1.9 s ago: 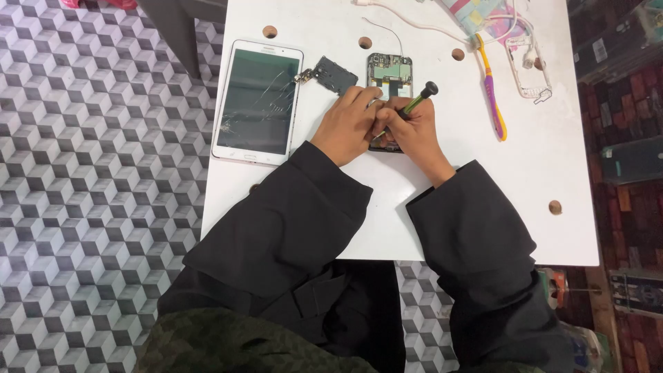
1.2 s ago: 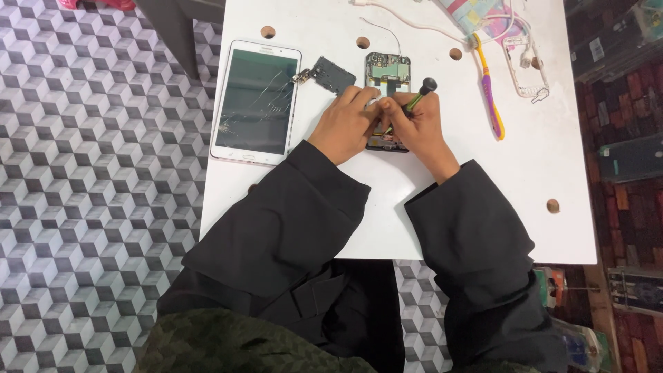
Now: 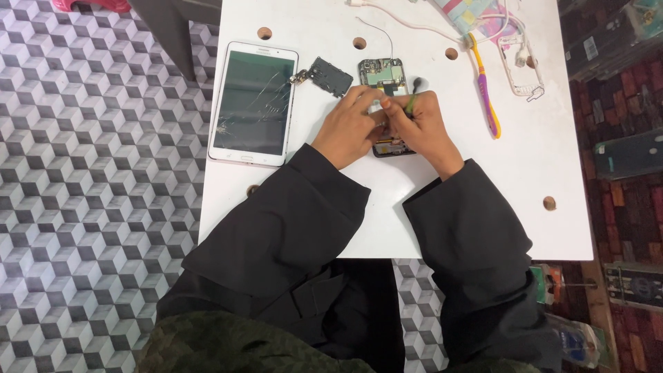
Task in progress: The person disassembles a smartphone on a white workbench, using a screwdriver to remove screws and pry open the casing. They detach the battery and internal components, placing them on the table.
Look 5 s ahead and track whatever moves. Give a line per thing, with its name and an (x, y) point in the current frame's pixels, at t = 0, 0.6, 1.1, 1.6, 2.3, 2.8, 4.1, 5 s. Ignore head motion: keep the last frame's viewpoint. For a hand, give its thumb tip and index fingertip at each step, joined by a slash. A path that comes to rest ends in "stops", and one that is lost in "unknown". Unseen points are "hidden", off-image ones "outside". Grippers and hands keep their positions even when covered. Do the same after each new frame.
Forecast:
green and black screwdriver: (410, 105) (415, 102) (420, 98) (427, 95) (429, 98) (428, 109) (429, 125) (420, 95)
left hand: (378, 133)/(385, 121) (375, 135)/(389, 129) (374, 136)/(394, 138) (374, 144)/(395, 146) (374, 141)/(399, 147) (375, 136)/(397, 138) (392, 144)/(389, 135) (394, 142)/(393, 134)
right hand: (385, 99)/(392, 125) (399, 92)/(399, 126) (407, 85)/(403, 124) (410, 82)/(404, 116) (415, 85)/(407, 119) (403, 96)/(406, 125) (404, 141)/(397, 134) (402, 128)/(437, 32)

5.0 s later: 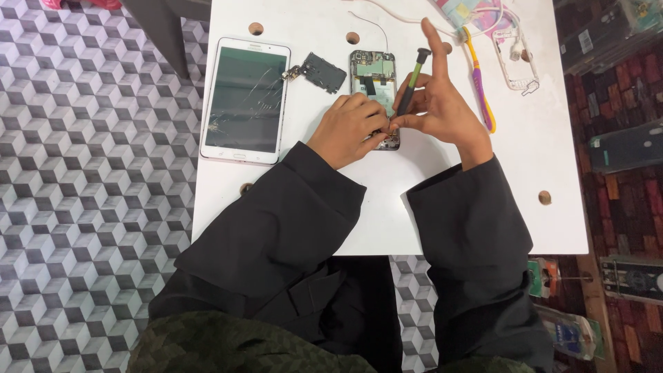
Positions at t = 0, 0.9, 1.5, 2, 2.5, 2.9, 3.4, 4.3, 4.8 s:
green and black screwdriver: (409, 89) (404, 88) (397, 95) (398, 95) (394, 105) (399, 100) (388, 103) (383, 104) (388, 97)
left hand: (385, 137)/(384, 129) (386, 139)/(383, 127) (385, 138)/(380, 128) (384, 138)/(381, 131) (386, 144)/(382, 135) (385, 145)/(384, 136) (375, 143)/(379, 130) (368, 143)/(376, 129) (369, 142)/(376, 127)
right hand: (392, 123)/(425, 24) (394, 121)/(408, 44) (393, 130)/(395, 53) (396, 124)/(396, 49) (397, 118)/(389, 63) (398, 113)/(398, 60) (385, 115)/(391, 63) (379, 117)/(385, 67) (383, 112)/(391, 60)

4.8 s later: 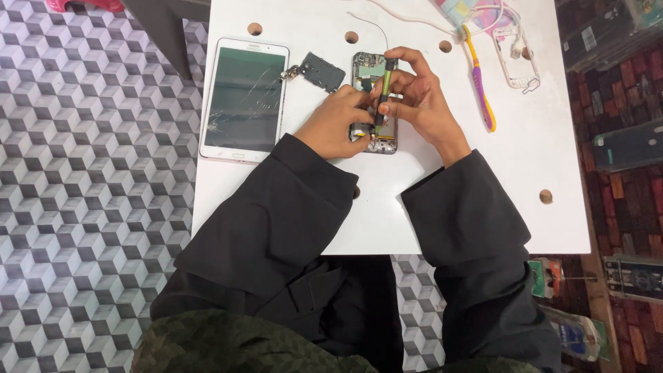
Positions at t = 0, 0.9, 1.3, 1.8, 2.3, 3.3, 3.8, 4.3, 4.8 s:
green and black screwdriver: (384, 95) (387, 90) (386, 90) (383, 92) (391, 96) (407, 110) (406, 106) (400, 95) (394, 94)
right hand: (379, 110)/(387, 58) (380, 107)/(389, 53) (379, 106)/(389, 51) (377, 108)/(383, 55) (381, 113)/(397, 62) (397, 119)/(425, 99) (393, 120)/(414, 89) (387, 111)/(402, 63) (381, 108)/(397, 50)

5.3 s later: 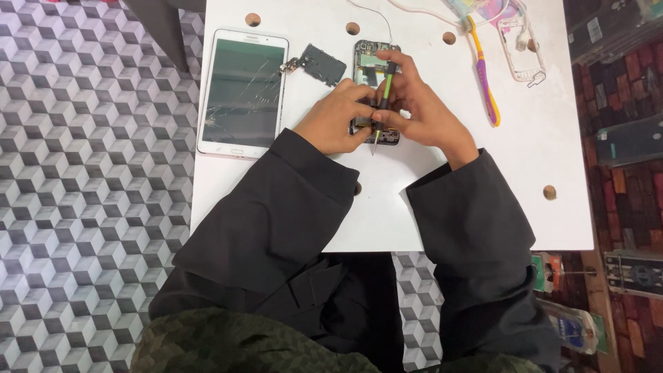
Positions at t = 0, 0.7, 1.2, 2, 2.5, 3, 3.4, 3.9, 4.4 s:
green and black screwdriver: (384, 100) (391, 92) (414, 75) (417, 74) (413, 75) (420, 72) (418, 76) (416, 85) (411, 91)
opened smartphone body: (377, 92) (376, 93) (376, 92) (379, 98) (379, 99) (378, 97) (379, 99) (375, 112) (372, 118)
white phone battery with yellow edges: (373, 91) (373, 91) (373, 91) (373, 91) (373, 91) (373, 91) (373, 91) (375, 120) (372, 125)
left hand: (368, 133)/(378, 121) (371, 133)/(379, 119) (358, 108)/(364, 97) (368, 110)/(373, 89) (372, 117)/(373, 88) (380, 138)/(376, 77) (377, 140)/(374, 74) (376, 157)/(373, 79) (370, 164)/(375, 81)
right hand: (376, 120)/(377, 55) (386, 105)/(392, 41) (407, 76)/(400, 56) (400, 69)/(404, 69) (399, 76)/(398, 74) (404, 76)/(398, 73) (402, 83)/(396, 74) (400, 99)/(396, 89) (398, 104)/(396, 96)

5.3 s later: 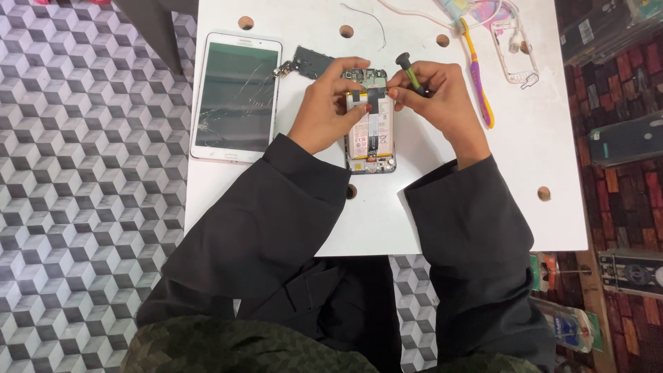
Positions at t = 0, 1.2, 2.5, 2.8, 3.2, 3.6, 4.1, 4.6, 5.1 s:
green and black screwdriver: (414, 81) (446, 102) (443, 99) (439, 99) (437, 99) (438, 98) (442, 100) (439, 98) (433, 101)
white phone battery with yellow edges: (371, 124) (358, 118) (361, 114) (361, 113) (361, 113) (360, 113) (361, 115) (361, 118) (355, 114)
left hand: (365, 110)/(366, 69) (369, 91)/(371, 56) (366, 91)/(364, 60) (365, 91)/(365, 62) (365, 92)/(364, 63) (364, 92)/(362, 59) (363, 92)/(361, 57) (365, 96)/(365, 58) (364, 93)/(370, 57)
right hand: (391, 93)/(390, 84) (401, 97)/(403, 91) (403, 85)/(404, 71) (399, 86)/(400, 73) (397, 86)/(398, 72) (394, 84)/(398, 77) (403, 85)/(403, 83) (403, 85)/(396, 79) (394, 94)/(391, 88)

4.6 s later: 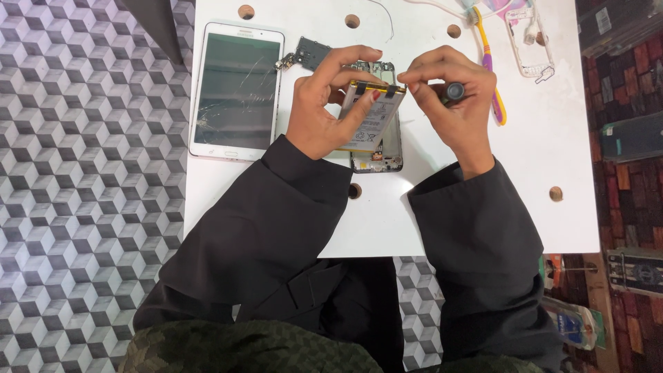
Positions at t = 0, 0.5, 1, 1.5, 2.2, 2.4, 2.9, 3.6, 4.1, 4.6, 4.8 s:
green and black screwdriver: (449, 96) (442, 99) (438, 98) (437, 98) (435, 96) (435, 95) (425, 93) (410, 92) (410, 89) (415, 87) (419, 86)
white phone battery with yellow edges: (367, 116) (360, 112) (357, 111) (356, 110) (360, 113) (359, 112) (363, 124) (377, 128) (376, 124) stops
left hand: (372, 93)/(373, 53) (371, 89)/(378, 53) (370, 87)/(377, 53) (366, 86)/(378, 51) (371, 87)/(376, 51) (369, 86)/(372, 47) (367, 94)/(367, 60) (379, 117)/(381, 80) (376, 110)/(369, 83) (374, 107)/(369, 90) (373, 105)/(371, 90)
right hand: (412, 81)/(404, 75) (402, 91)/(399, 84) (398, 95)/(397, 88) (402, 94)/(395, 88) (403, 87)/(394, 84) (399, 84)/(399, 83) (391, 88)/(391, 86) (395, 88)/(390, 66) (391, 90)/(400, 67) (397, 83)/(386, 76) (396, 85)/(392, 77)

